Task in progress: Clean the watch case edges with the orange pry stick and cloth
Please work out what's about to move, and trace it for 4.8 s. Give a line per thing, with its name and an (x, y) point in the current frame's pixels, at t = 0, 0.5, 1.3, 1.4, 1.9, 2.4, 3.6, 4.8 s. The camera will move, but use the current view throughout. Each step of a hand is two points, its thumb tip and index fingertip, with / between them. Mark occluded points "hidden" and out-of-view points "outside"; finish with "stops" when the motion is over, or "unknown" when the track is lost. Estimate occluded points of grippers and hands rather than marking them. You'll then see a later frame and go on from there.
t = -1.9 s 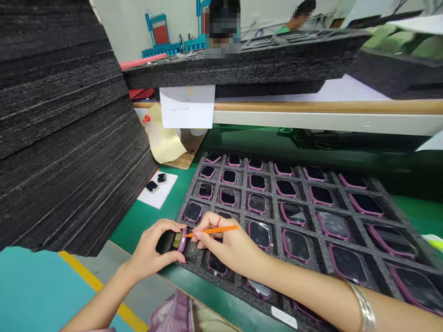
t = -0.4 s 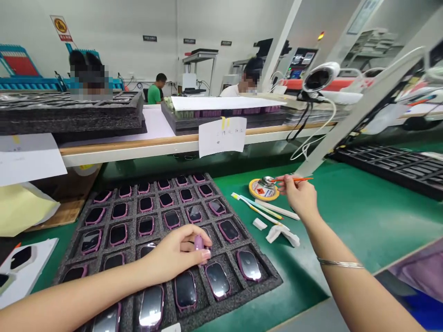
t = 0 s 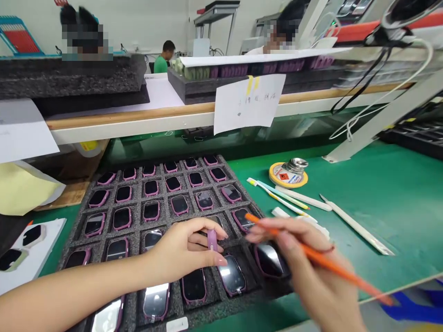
orange pry stick: (318, 258) (281, 285) (276, 262) (274, 259) (271, 255) (270, 254) (271, 256) (274, 275)
left hand: (229, 268)/(223, 240) (230, 272)/(227, 243) (226, 269)/(233, 234) (226, 268)/(233, 234) (226, 267)/(234, 234) (226, 268)/(235, 234) (227, 268)/(236, 233) (229, 268)/(236, 238)
right hand: (276, 222)/(265, 221) (231, 251)/(230, 260) (230, 241)/(229, 253) (228, 239)/(229, 252) (226, 240)/(226, 254) (225, 239)/(226, 254) (227, 237)/(230, 253) (221, 245)/(224, 258)

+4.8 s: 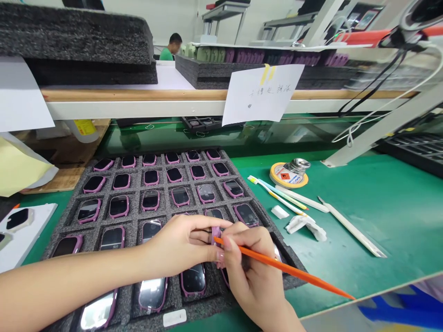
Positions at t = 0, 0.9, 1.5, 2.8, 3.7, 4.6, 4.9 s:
orange pry stick: (284, 267) (287, 281) (255, 287) (249, 286) (256, 285) (261, 285) (280, 280)
left hand: (232, 260)/(240, 230) (234, 260)/(231, 235) (230, 262)/(224, 239) (233, 264)/(226, 242) (236, 270)/(226, 244) (236, 271)/(227, 245) (237, 277)/(228, 246)
right hand: (225, 236)/(229, 248) (228, 243)/(233, 258) (226, 256)/(225, 265) (228, 253)/(227, 270) (229, 255)/(231, 266) (229, 253)/(233, 269) (232, 247)/(238, 266)

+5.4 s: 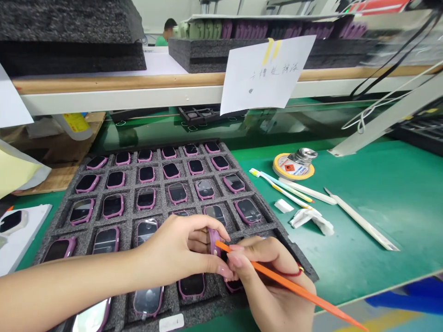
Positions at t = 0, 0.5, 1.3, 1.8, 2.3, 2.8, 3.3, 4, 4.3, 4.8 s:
orange pry stick: (289, 285) (389, 286) (326, 154) (298, 266) (250, 259) (255, 276) (252, 254) (268, 254) (252, 278) (250, 267)
small folded white cloth: (283, 206) (283, 206) (303, 149) (239, 232) (216, 230) (221, 247) (219, 229) (225, 226) (215, 248) (215, 239)
left hand: (236, 280)/(227, 246) (233, 278)/(225, 241) (223, 268)/(227, 227) (228, 272)/(233, 230) (231, 269)/(236, 239) (233, 270)/(239, 234) (232, 269)/(239, 245) (229, 273)/(239, 236) (229, 272)/(239, 234) (231, 272)/(239, 244)
right hand: (233, 250)/(237, 267) (342, 246)/(324, 243) (308, 147)/(313, 148) (243, 222)/(243, 221) (224, 235)/(219, 241) (225, 236)/(221, 242) (228, 232)/(225, 239) (235, 228)/(234, 233) (229, 245)/(221, 249) (230, 239)/(225, 241)

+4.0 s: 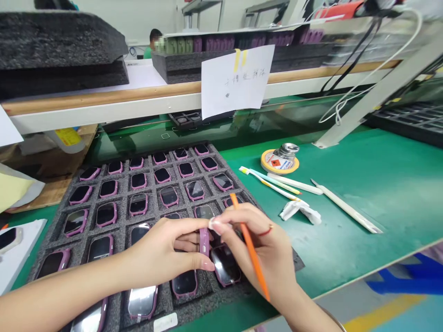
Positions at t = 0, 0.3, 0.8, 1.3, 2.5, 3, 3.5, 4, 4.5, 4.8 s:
orange pry stick: (250, 246) (236, 269) (234, 260) (270, 241) hidden hidden (282, 210) (270, 246) (254, 248) (229, 233)
purple watch case: (204, 243) (206, 239) (207, 247) (204, 245) (84, 244) outside outside outside hidden hidden
purple watch case: (75, 222) (75, 222) (75, 222) (75, 222) (75, 222) (75, 222) (74, 226) (186, 234) (200, 226) (203, 226)
small folded white cloth: (215, 224) (206, 247) (206, 238) (233, 219) hidden hidden (261, 198) (225, 213) (217, 222) (204, 216)
left hand: (218, 268)/(227, 233) (218, 268)/(227, 231) (220, 268)/(228, 241) (217, 279)/(220, 234) (101, 258)/(107, 232) (46, 265)/(55, 253) (83, 226)/(77, 219) (194, 237)/(205, 216) (211, 243)/(218, 217) (213, 243)/(215, 230)
right hand: (220, 224)/(219, 229) (216, 242)/(207, 245) (217, 235)/(210, 238) (231, 216)/(231, 218) unknown

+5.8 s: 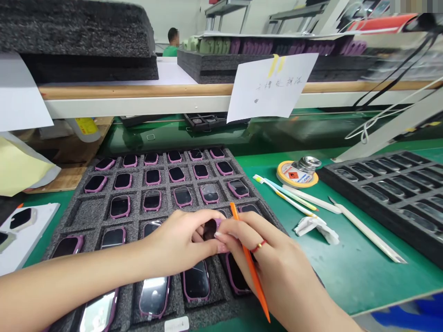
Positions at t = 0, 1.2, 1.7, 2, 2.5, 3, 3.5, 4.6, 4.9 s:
orange pry stick: (251, 262) (262, 257) (256, 248) (256, 244) (247, 245) (251, 256) (253, 254) (249, 254) (251, 245)
small folded white cloth: (220, 236) (231, 242) (229, 234) (225, 225) (220, 222) (218, 234) (220, 228) (220, 228) (218, 223)
right hand: (227, 230)/(219, 237) (222, 232)/(229, 238) (224, 230)/(231, 238) (223, 220)/(231, 229) (222, 223)/(221, 228) (220, 229)/(219, 233) (222, 225)/(221, 231) (226, 225)/(223, 232) (222, 220)/(221, 226)

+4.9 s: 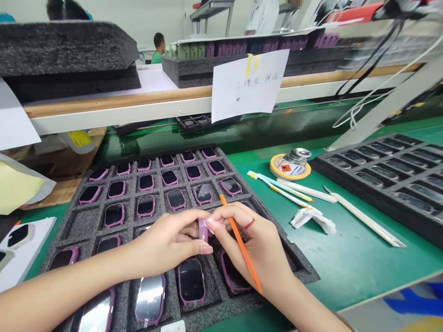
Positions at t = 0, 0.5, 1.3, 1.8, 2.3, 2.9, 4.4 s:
orange pry stick: (241, 243) (334, 160) (290, 187) (244, 254) (253, 261) (246, 255) (237, 265)
small folded white cloth: (208, 224) (301, 151) (253, 177) (211, 236) (212, 238) (213, 236) (210, 239)
left hand: (215, 249)/(220, 230) (209, 250)/(214, 230) (206, 251)/(214, 232) (209, 250)/(218, 231) stops
right hand: (212, 221)/(212, 226) (303, 155)/(304, 157) (249, 175)/(253, 174) (205, 230)/(208, 235) (209, 229)/(213, 237) (206, 234)/(213, 241) (205, 235)/(204, 239)

